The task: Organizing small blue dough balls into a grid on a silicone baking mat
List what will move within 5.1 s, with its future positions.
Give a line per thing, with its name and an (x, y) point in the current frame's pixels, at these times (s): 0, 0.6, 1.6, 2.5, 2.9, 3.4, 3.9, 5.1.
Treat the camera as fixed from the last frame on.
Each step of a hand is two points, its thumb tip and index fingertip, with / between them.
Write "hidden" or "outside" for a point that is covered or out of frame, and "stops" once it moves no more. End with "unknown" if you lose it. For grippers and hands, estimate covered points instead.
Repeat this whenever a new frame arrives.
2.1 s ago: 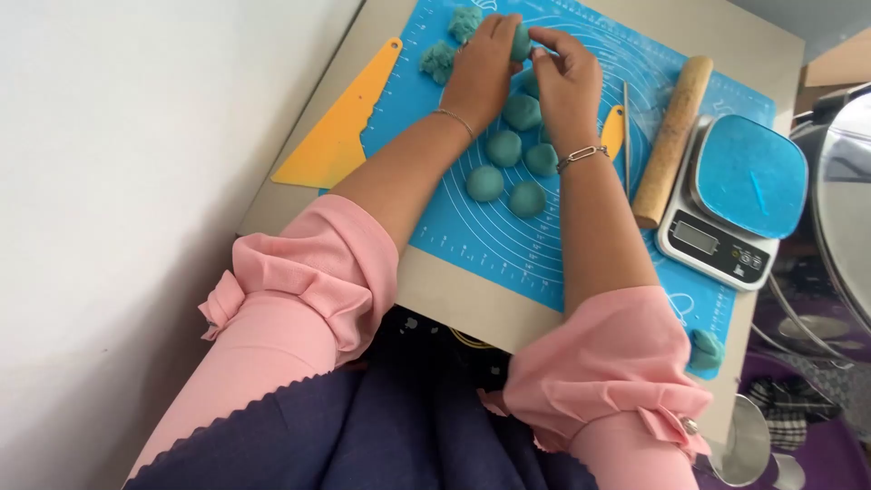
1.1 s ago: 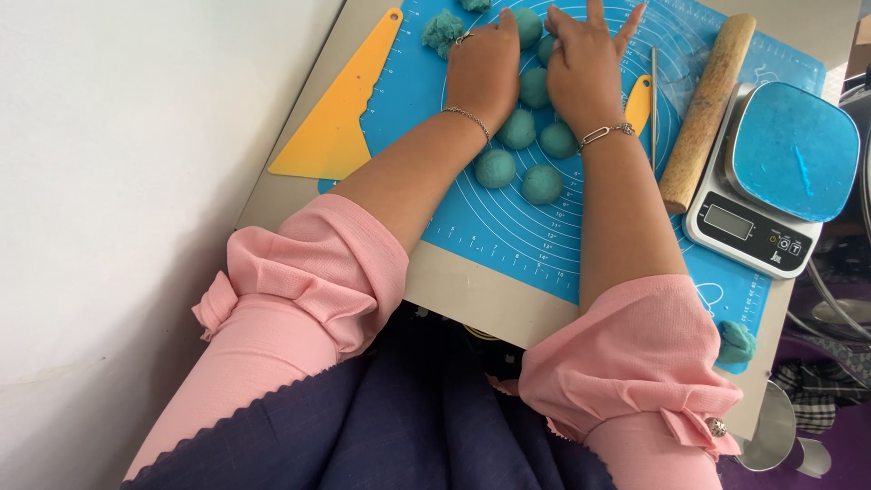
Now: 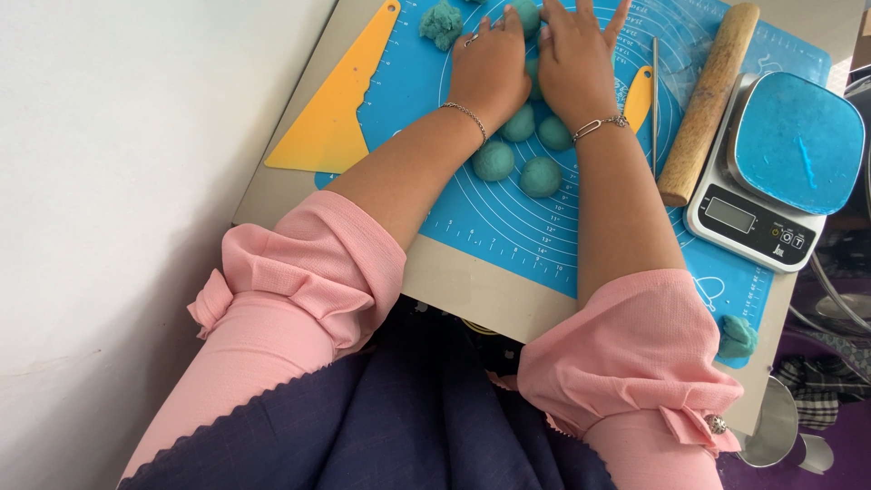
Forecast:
lump of blue dough: hidden hidden hidden (537, 16) (671, 192) (628, 192) (629, 186) (623, 195)
left hand: (517, 58)/(510, 5) outside/(468, 2) unknown
right hand: (553, 29)/(536, 20) (590, 7)/(583, 4) (539, 31)/(537, 19) (634, 98)/(626, 81) (700, 206)/(647, 212) (618, 242)/(627, 217) (628, 195)/(638, 201) (616, 220)/(624, 231)

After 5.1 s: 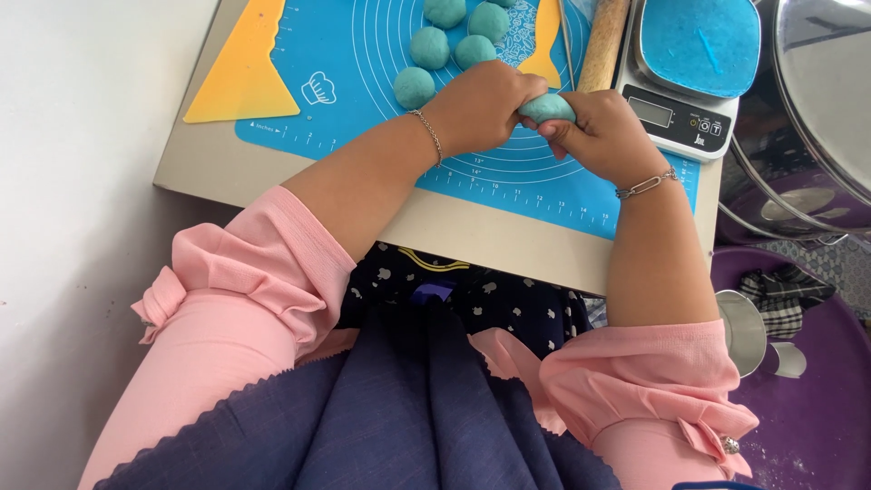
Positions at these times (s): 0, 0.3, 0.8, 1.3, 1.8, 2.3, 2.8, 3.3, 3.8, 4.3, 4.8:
lump of blue dough: (547, 110) (557, 100) (547, 88) (554, 99) (552, 99) (554, 82) (545, 104) (546, 93) (546, 112) (560, 104) (554, 108)
left hand: (530, 115)/(528, 111) (557, 155)/(555, 94) (533, 94)/(548, 69) (560, 131)/(544, 99) (562, 117)/(543, 98) (548, 71)/(545, 78) (565, 156)/(571, 75) (537, 109)/(557, 93) (538, 125)/(529, 111) (564, 157)/(552, 110) (562, 116)/(538, 106)
right hand: (538, 124)/(552, 141) (557, 110)/(566, 125) (537, 135)/(554, 111) (553, 114)/(559, 119) (577, 114)/(562, 89) (557, 110)/(569, 120) (553, 132)/(575, 133) (573, 146)/(562, 142) (510, 149)/(552, 109) (540, 118)/(564, 121) (533, 128)/(563, 107)

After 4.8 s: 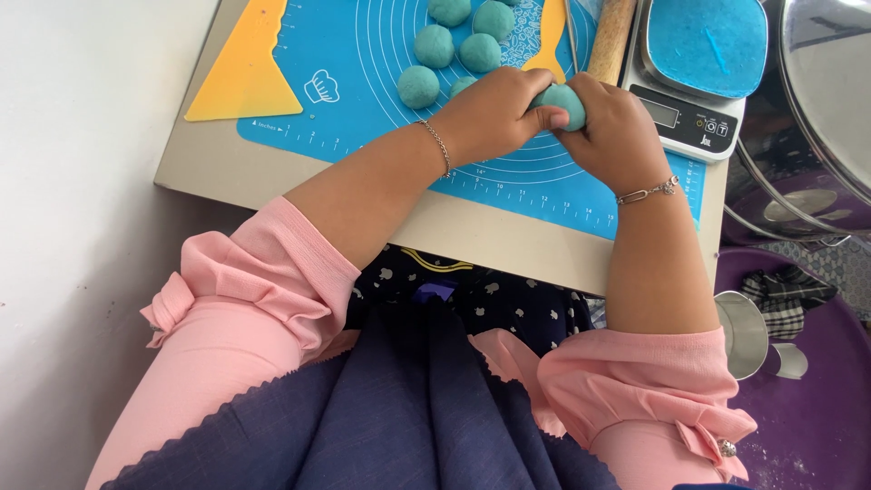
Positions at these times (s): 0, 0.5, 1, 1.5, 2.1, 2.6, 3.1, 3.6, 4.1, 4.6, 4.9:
lump of blue dough: (561, 108) (563, 100) (568, 99) (556, 94) (573, 82) (567, 86) (552, 73) (564, 83) (573, 86) (556, 89) (560, 90)
left hand: (570, 116)/(544, 106) (545, 99)/(548, 97) (562, 86)/(555, 110) (552, 104)/(544, 98) (566, 96)/(550, 103) (571, 90)/(561, 112) (546, 77)/(556, 62) (564, 83)/(561, 106) (567, 85)/(576, 95) (565, 80)/(571, 88) (562, 88)/(577, 70)
right hand: (539, 128)/(569, 107) (549, 117)/(562, 109) (560, 106)/(576, 118) (574, 112)/(564, 91) (563, 91)/(574, 78) (590, 94)/(571, 77) (515, 118)/(560, 44) (536, 92)/(570, 60) (574, 89)/(561, 77) (563, 104)/(557, 52) (535, 115)/(567, 46)

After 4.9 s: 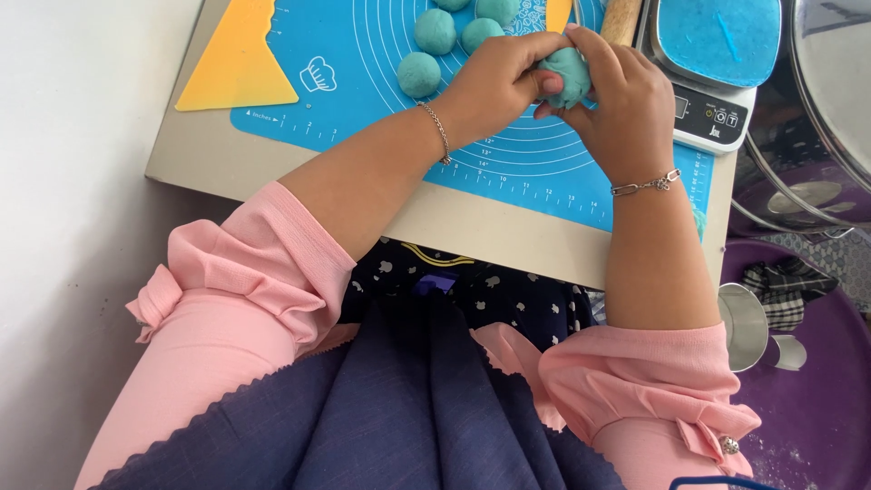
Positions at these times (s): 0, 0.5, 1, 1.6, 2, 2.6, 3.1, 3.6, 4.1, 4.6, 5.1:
lump of blue dough: (565, 78) (563, 102) (566, 95) (573, 86) (578, 99) (570, 106) (562, 107) (564, 94) (560, 98) (560, 82) (574, 88)
left hand: (567, 76)/(582, 57) (569, 84)/(562, 106) (592, 126)/(576, 85) (562, 91)/(577, 81) (572, 99)/(580, 100) (575, 84)/(557, 129) (560, 107)/(542, 116) (563, 63)/(559, 114) (562, 89)/(571, 93) (551, 73)/(564, 79) (582, 97)/(578, 75)
right hand: (538, 104)/(573, 31) (517, 123)/(563, 66) (555, 91)/(555, 58) (520, 126)/(583, 21) (530, 119)/(570, 30) (550, 89)/(544, 44) (538, 169)/(540, 41) (542, 115)/(534, 49) (533, 108)/(537, 37) (537, 112)/(561, 108) (580, 90)/(568, 128)

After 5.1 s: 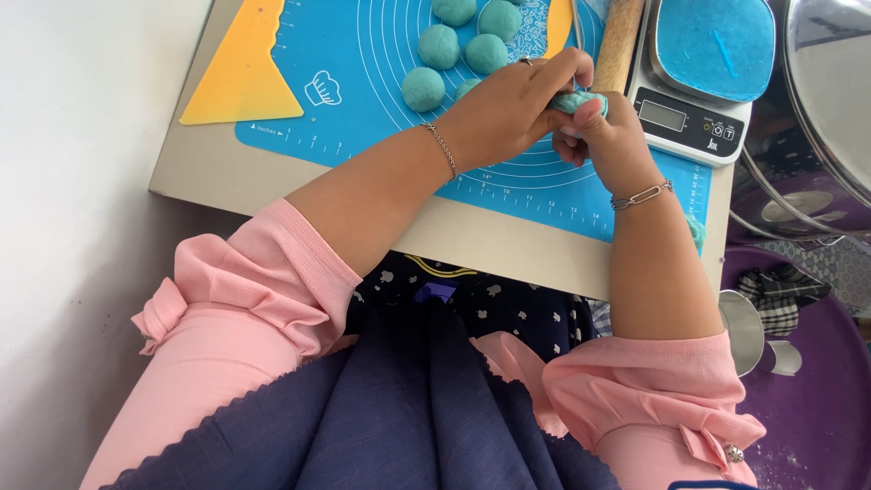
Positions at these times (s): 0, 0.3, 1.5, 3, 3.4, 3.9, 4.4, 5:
lump of blue dough: (580, 103) (591, 100) (575, 107) (570, 99) (577, 101) (559, 106) (559, 88) (562, 113)
left hand: (588, 113)/(583, 91) (582, 117)/(586, 82) (565, 104)/(561, 105) (539, 90)/(547, 94) (560, 104)/(566, 91) (588, 149)/(556, 111) (564, 107)/(550, 95) (586, 138)/(549, 126)
right hand: (586, 106)/(572, 141) (581, 97)/(577, 134) (614, 124)/(577, 143) (565, 123)/(552, 128) (578, 128)/(574, 133) (570, 113)/(598, 133) (521, 123)/(588, 115) (552, 106)/(590, 111)

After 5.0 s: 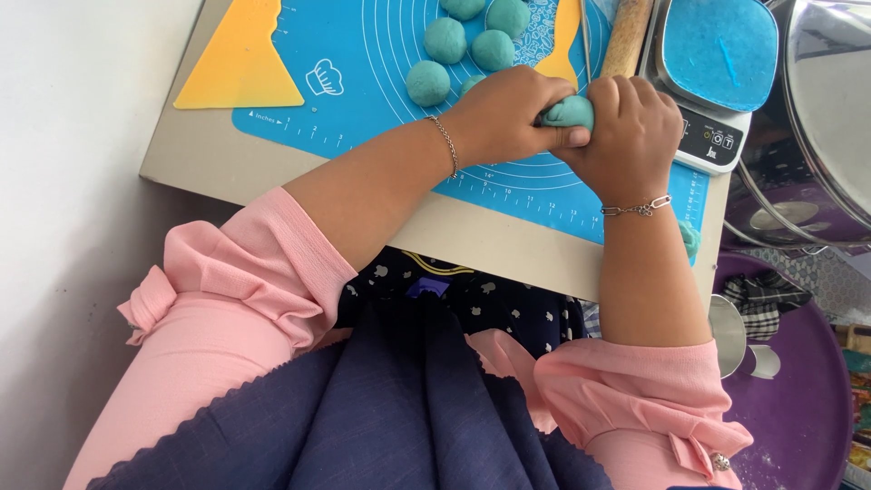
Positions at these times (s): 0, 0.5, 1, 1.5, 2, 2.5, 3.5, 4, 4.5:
lump of blue dough: (568, 114) (577, 106) (578, 89) (569, 58) (574, 114) (573, 109) (580, 120) (572, 106) (571, 105)
left hand: (592, 141)/(554, 127) (599, 149)/(600, 69) (588, 123)/(599, 56) (557, 65)/(568, 49) (582, 112)/(551, 115) (597, 149)/(558, 107) (565, 126)/(587, 106) (590, 121)/(584, 87) (561, 120)/(576, 93)
right hand: (559, 107)/(596, 114) (573, 114)/(591, 131) (572, 113)/(595, 125) (537, 132)/(575, 116) (538, 127)/(590, 114) (565, 120)/(582, 126) (553, 146)/(564, 140) (569, 126)/(599, 144) (565, 134)/(576, 121)

